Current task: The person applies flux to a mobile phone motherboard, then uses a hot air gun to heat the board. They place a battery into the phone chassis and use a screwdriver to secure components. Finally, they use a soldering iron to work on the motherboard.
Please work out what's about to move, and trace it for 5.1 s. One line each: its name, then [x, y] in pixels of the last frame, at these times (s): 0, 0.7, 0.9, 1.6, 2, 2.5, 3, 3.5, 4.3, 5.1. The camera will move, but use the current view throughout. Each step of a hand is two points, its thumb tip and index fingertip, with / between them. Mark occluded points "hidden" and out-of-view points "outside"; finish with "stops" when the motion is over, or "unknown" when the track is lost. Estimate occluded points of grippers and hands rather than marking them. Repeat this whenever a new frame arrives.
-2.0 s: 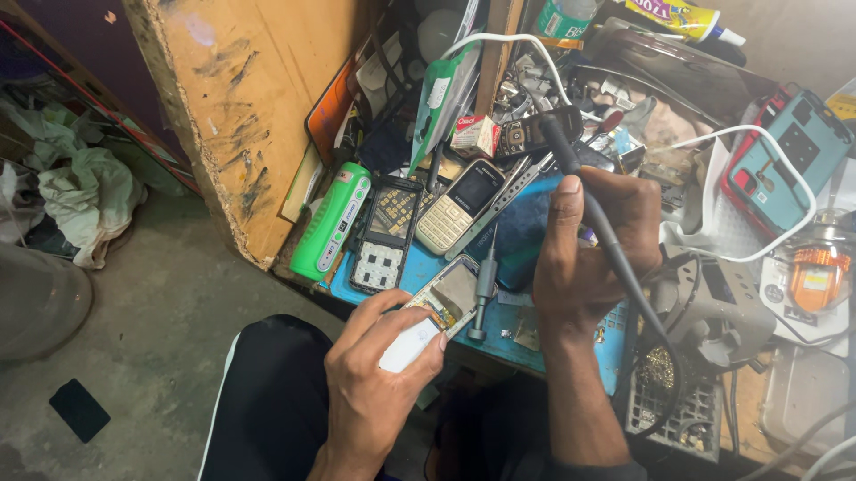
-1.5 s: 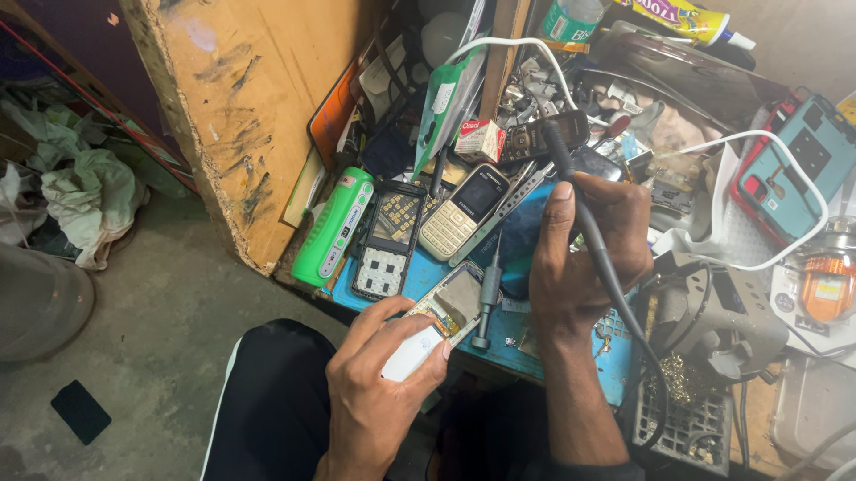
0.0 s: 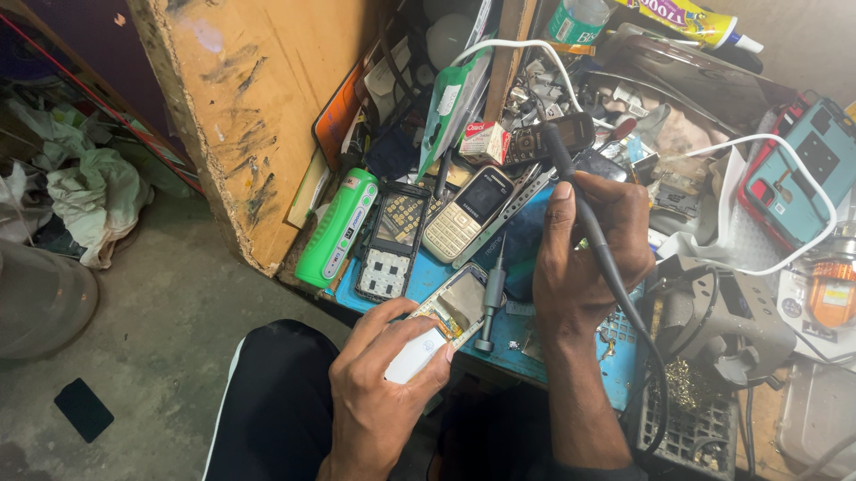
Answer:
dark gray corded soldering iron: [584, 214] [584, 213] [584, 214] [585, 212] [610, 230] [609, 360] [602, 383] [590, 407] [580, 406] [579, 408]
right hand: [566, 184]/[578, 183] [563, 183]/[578, 184] [564, 183]/[578, 183] [566, 185]/[577, 187] [604, 220]/[616, 217] [610, 360]/[612, 345] [595, 370]/[592, 367] [586, 393]/[583, 379] [575, 391]/[570, 379] [573, 394]/[570, 382]

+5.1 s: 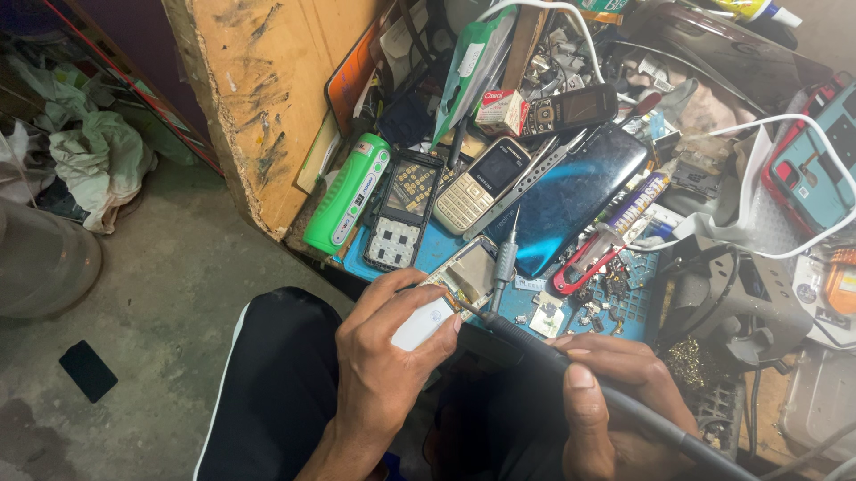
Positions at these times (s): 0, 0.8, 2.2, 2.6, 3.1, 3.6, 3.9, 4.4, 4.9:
dark gray corded soldering iron: [588, 382] [586, 387] [579, 382] [574, 379] [574, 380] [573, 384] [572, 384] stops
right hand: [583, 368]/[579, 357] [585, 376]/[581, 367] [566, 366]/[563, 352] [561, 362]/[560, 350] [567, 364]/[574, 355] [559, 369]/[563, 364] [553, 372]/[561, 365] [557, 376]/[566, 372] [551, 378]/[549, 361]

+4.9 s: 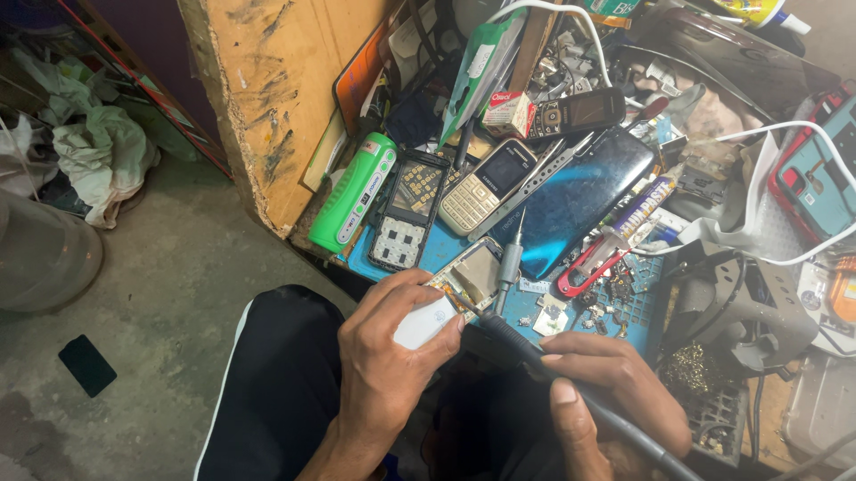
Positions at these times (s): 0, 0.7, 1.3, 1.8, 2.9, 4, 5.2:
right hand: [556, 379]/[554, 361] [548, 371]/[551, 357] [543, 377]/[550, 370] [537, 378]/[547, 374] [565, 369]/[567, 358] [575, 374]/[577, 366] [571, 377]/[575, 372]

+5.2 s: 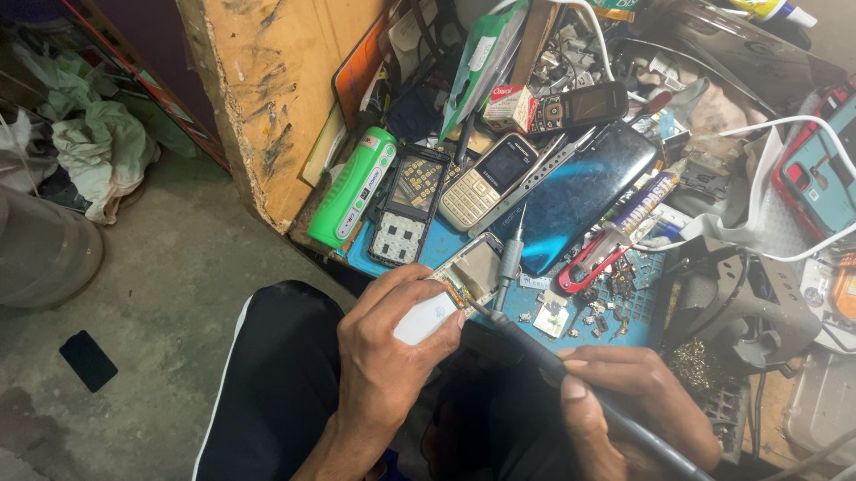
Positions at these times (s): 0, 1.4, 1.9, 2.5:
dark gray corded soldering iron: [580, 390] [566, 388] stops
right hand: [572, 376]/[576, 371] [550, 366]/[553, 361] stops

